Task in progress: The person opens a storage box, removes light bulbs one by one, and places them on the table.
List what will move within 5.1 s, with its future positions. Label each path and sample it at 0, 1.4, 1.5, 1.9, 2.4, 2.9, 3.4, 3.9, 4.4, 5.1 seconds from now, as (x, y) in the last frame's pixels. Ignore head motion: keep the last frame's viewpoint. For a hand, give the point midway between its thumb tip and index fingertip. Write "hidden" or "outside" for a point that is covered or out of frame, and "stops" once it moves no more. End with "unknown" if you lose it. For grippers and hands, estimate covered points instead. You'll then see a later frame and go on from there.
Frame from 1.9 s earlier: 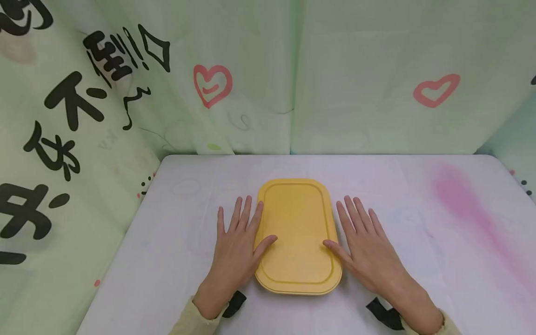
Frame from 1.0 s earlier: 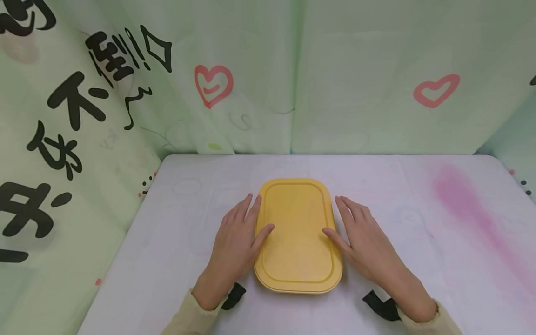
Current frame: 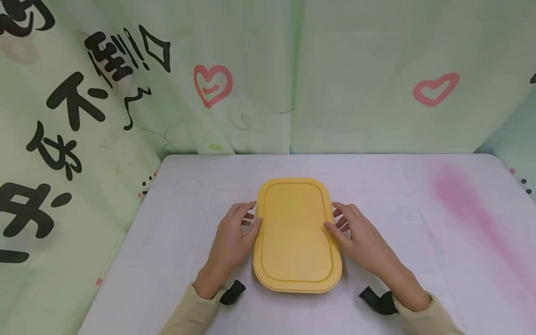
yellow box lid: (296, 234) (296, 233) (296, 233) (296, 233) (296, 232) (296, 231) (292, 229) (284, 228) (273, 227) (256, 227)
left hand: (267, 211) (268, 214) (268, 214) (267, 214) (267, 215) (266, 213) (264, 211) (256, 209) (244, 210) (230, 210)
right hand: (333, 213) (334, 214) (334, 214) (334, 214) (334, 215) (335, 214) (334, 213) (326, 212) (314, 211) (298, 211)

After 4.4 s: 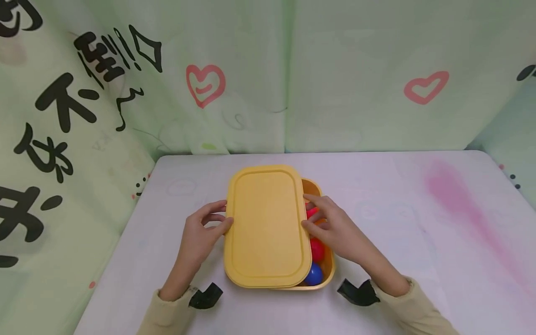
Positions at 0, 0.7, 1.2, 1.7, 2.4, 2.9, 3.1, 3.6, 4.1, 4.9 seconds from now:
yellow box lid: (267, 226) (251, 226) (237, 227) (225, 229) (210, 229) (201, 232) (200, 233) (194, 236) (193, 238) (193, 241)
left hand: (239, 209) (225, 210) (213, 210) (202, 211) (188, 213) (181, 215) (180, 217) (177, 223) stops
right hand: (308, 210) (293, 210) (280, 213) (269, 216) (253, 215) (243, 224) (240, 222) (235, 221) (231, 234) (227, 228)

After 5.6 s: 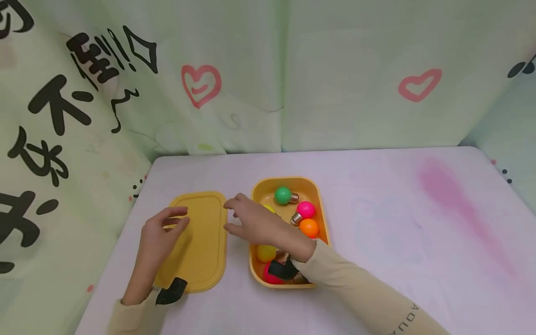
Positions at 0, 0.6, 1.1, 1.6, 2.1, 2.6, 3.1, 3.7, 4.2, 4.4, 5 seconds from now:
green light bulb: (285, 195) (285, 195) (285, 195) (285, 195) (283, 195) (282, 199) (281, 199) (283, 195) (294, 191) (299, 188) (316, 186)
left hand: (197, 213) (233, 209) (254, 212) (260, 213) stops
right hand: (233, 217) (261, 205) (286, 201) (290, 197) (288, 195) (287, 198) (287, 200) (288, 197) (300, 194) (305, 191) (322, 188)

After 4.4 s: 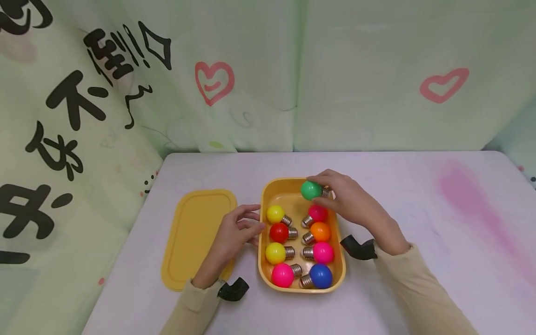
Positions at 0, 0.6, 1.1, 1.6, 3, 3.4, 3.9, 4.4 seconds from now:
green light bulb: (312, 191) (330, 189) (343, 187) (346, 192) stops
right hand: (317, 193) (335, 191) (345, 188) (349, 193) (343, 190) (331, 186) (309, 192) (291, 200)

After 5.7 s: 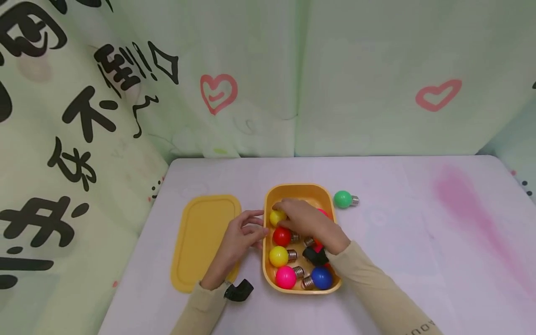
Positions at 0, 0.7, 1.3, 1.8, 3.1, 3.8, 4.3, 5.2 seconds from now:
yellow light bulb: (278, 218) (286, 213) (305, 208) (325, 206) (349, 212) (347, 216) stops
right hand: (282, 217) (291, 215) (309, 211) (329, 209) (351, 213) (349, 217) (350, 217) (347, 212)

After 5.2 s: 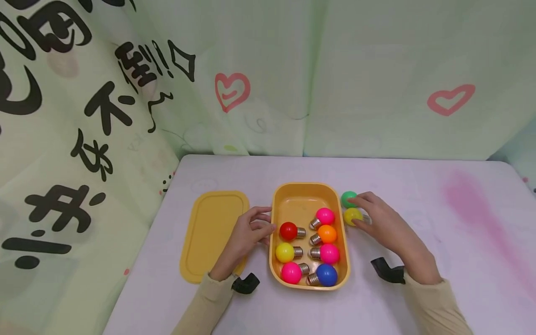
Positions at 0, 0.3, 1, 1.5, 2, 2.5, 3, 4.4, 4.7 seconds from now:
red light bulb: (290, 232) (290, 232) (290, 232) (290, 232) (290, 232) (288, 229) (288, 228) (313, 225) (327, 224)
right hand: (354, 213) (345, 212) (327, 215) (314, 220) (301, 223) (296, 228) (296, 228) (323, 226) (337, 225)

